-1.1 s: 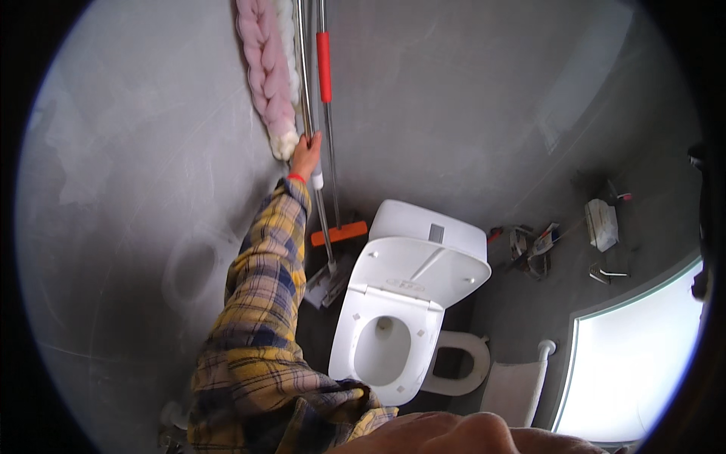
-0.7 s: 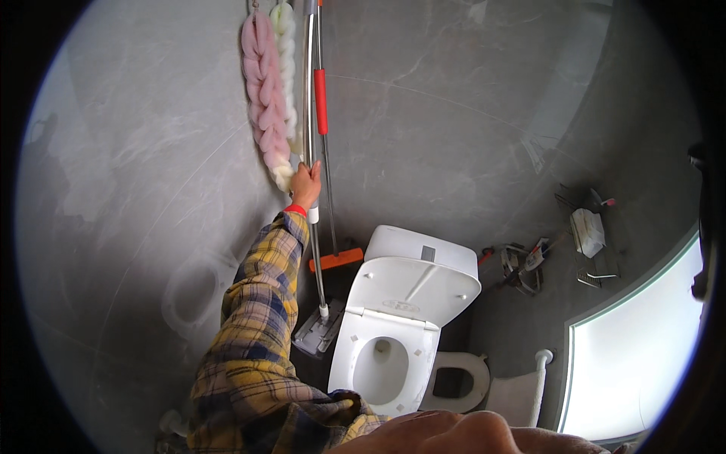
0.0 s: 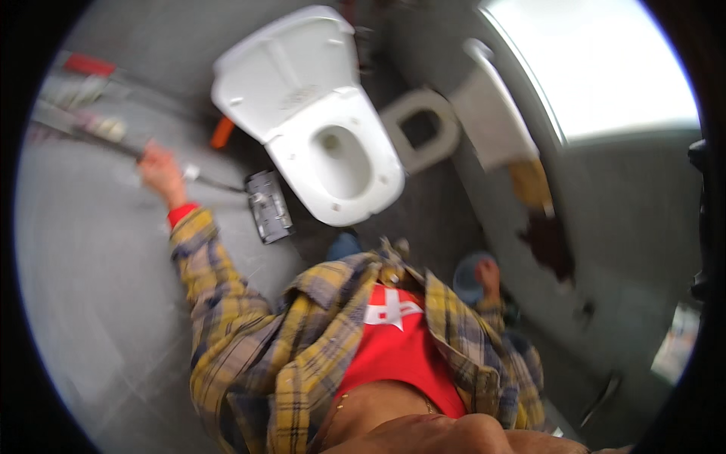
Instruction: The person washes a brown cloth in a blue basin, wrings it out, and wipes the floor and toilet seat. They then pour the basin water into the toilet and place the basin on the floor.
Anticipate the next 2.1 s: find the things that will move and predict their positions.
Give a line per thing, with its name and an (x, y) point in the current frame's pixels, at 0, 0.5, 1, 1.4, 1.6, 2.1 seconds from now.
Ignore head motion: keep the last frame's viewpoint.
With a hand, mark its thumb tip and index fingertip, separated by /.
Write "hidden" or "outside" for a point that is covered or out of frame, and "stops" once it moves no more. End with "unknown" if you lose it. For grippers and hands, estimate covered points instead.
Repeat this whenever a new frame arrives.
flat mop with steel handle: (191, 173) (224, 214) (318, 247) (375, 284) (397, 291) (448, 304)
left hand: (151, 145)/(159, 149) (186, 189)/(191, 193) (293, 227)/(293, 231) (365, 278)/(359, 271) (393, 287)/(386, 277) (461, 323)/(464, 316)
right hand: (480, 262)/(478, 263) (485, 297)/(483, 296) (450, 339)/(449, 337) (440, 330)/(440, 327) (416, 323)/(418, 320) (430, 297)/(447, 285)

